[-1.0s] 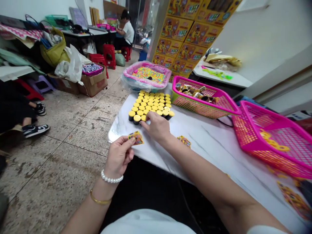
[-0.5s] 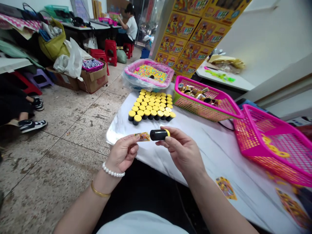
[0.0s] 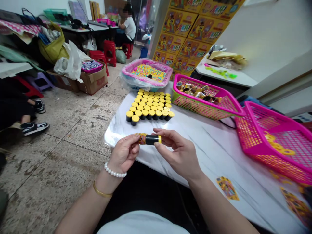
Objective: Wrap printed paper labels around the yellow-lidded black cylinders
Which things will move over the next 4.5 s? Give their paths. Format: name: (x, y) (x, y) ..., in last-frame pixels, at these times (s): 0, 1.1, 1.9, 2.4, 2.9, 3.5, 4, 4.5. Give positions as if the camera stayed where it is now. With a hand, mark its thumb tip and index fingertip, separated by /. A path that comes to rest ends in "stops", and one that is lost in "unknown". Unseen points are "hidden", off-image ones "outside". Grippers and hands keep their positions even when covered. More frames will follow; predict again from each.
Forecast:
yellow-lidded black cylinder: (153, 139) (164, 131) (165, 131) (161, 130) (159, 138) hidden hidden hidden
printed yellow paper label: (142, 138) (161, 131) (162, 130) (160, 130) (156, 137) hidden hidden hidden
printed yellow paper label: hidden hidden hidden hidden hidden (183, 145) (168, 140) (150, 147)
left hand: (142, 135)/(142, 137) (163, 129)/(159, 129) (163, 135)/(163, 132) (164, 129)/(158, 131) (162, 129)/(156, 133) (163, 134)/(158, 133) (164, 141)/(159, 141) (146, 143)/(142, 145)
right hand: (156, 144)/(157, 136) (166, 135)/(167, 124) (157, 136)/(160, 137) (163, 134)/(160, 129) (157, 142)/(158, 135) (184, 138)/(183, 136) (172, 142)/(170, 143) (151, 139)/(154, 149)

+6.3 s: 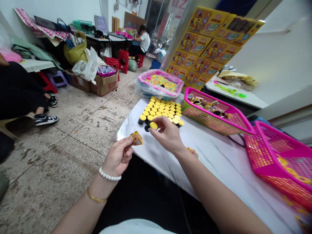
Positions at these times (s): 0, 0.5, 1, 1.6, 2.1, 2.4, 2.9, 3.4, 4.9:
yellow-lidded black cylinder: (152, 126) (158, 133) (165, 130) (162, 136) (166, 130) (197, 126) (192, 127) (193, 129) (186, 133)
printed yellow paper label: (136, 138) (147, 134) (148, 134) (152, 134) (159, 129) (188, 122) (188, 125) (190, 127) (182, 133)
left hand: (135, 138)/(131, 142) (144, 134)/(143, 135) (146, 134)/(144, 134) (151, 132)/(149, 134) (167, 128)/(164, 127) (208, 126)/(201, 122) (197, 128)/(192, 126) (199, 132)/(193, 128) (191, 123)/(183, 136)
right hand: (150, 129)/(152, 123) (160, 134)/(158, 129) (166, 132)/(165, 127) (160, 138)/(161, 133) (166, 136)/(167, 125) (195, 129)/(201, 125) (192, 133)/(195, 127) (201, 130)/(194, 132) (184, 136)/(186, 129)

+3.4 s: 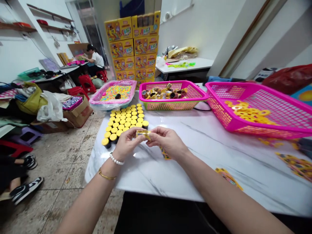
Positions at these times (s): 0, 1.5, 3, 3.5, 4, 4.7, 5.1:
yellow-lidded black cylinder: (144, 135) (142, 141) hidden hidden hidden hidden hidden
printed yellow paper label: (141, 134) (139, 142) hidden hidden hidden hidden hidden
yellow-lidded black cylinder: (145, 125) (145, 125) (145, 125) (145, 125) (145, 125) (145, 121) (126, 140)
printed yellow paper label: hidden hidden (142, 158) (107, 167) (107, 171) (119, 151) (120, 145)
left hand: (148, 136)/(146, 133) (141, 129)/(143, 144) (142, 156)/(139, 160) (91, 177)/(102, 179) (103, 174)/(107, 171) (114, 152)/(113, 153) (115, 145)/(114, 146)
right hand: (149, 133)/(150, 135) (141, 146)/(142, 137) (139, 158)/(145, 154) (103, 165)/(114, 164) (106, 172)/(113, 172) (143, 124)/(145, 118) (126, 143)/(129, 137)

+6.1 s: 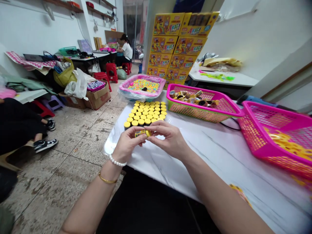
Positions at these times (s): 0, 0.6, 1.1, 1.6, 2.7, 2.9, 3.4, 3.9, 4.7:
printed yellow paper label: hidden hidden hidden hidden hidden hidden hidden (167, 143) (142, 144)
left hand: (147, 136)/(144, 131) (140, 127)/(141, 128) (143, 128)/(144, 138) (141, 125)/(139, 136) (140, 126)/(142, 137) (142, 127)/(144, 138) (150, 138)/(150, 136) (158, 143)/(155, 146) (141, 142)/(139, 144)
right hand: (148, 136)/(144, 130) (145, 134)/(147, 131) (147, 138)/(146, 133) (143, 139)/(143, 135) (144, 135)/(145, 132) (141, 139)/(140, 132) (183, 129)/(183, 130) (171, 144)/(171, 145) (145, 140)/(152, 152)

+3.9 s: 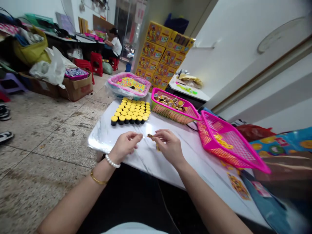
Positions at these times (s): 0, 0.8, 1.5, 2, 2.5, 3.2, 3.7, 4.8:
yellow-lidded black cylinder: (114, 120) (114, 120) (114, 120) (114, 120) (114, 120) (114, 120) (114, 120) (111, 131)
printed yellow paper label: (150, 136) (129, 137) (134, 133) (128, 135) (127, 137) (122, 141) (110, 140) (104, 135)
left hand: (144, 135)/(141, 139) (128, 135)/(126, 137) (130, 132)/(130, 137) (124, 133)/(123, 135) (124, 135)/(122, 139) (120, 141)/(118, 146) (104, 143)/(104, 142) (101, 134)/(97, 137)
right hand: (153, 137)/(153, 138) (133, 133)/(137, 144) (137, 129)/(137, 139) (132, 134)/(133, 143) (128, 139)/(129, 147) (122, 142)/(123, 149) (111, 141)/(117, 150) (113, 131)/(115, 126)

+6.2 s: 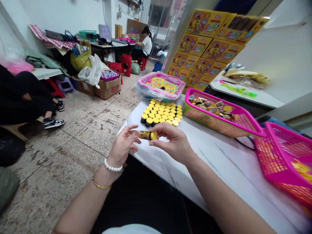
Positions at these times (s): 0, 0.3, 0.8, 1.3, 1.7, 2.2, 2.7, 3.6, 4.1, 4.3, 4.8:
yellow-lidded black cylinder: (150, 136) (169, 135) (178, 137) (175, 138) (181, 144) (180, 146) (179, 147) (177, 146) (174, 140) (176, 139) (180, 134)
printed yellow paper label: (144, 135) (165, 135) (176, 136) (173, 136) (180, 142) (179, 144) (176, 145) (176, 145) (172, 139) (174, 137) (179, 133)
left hand: (141, 132)/(138, 128) (173, 131)/(169, 133) (185, 142)/(182, 138) (182, 137)/(175, 137) (186, 135)/(176, 141) (186, 136)/(176, 146) (185, 138)/(176, 146) (184, 138)/(176, 150) (179, 133)/(171, 140) (183, 136)/(173, 138) (171, 131)/(164, 135)
right hand: (148, 141)/(150, 133) (167, 139)/(169, 131) (177, 144)/(180, 138) (176, 142)/(175, 140) (188, 146)/(185, 142) (185, 145)/(186, 146) (186, 146)/(186, 145) (181, 150)/(182, 149) (173, 146)/(179, 140) (173, 143)/(178, 141) (189, 137)/(185, 134)

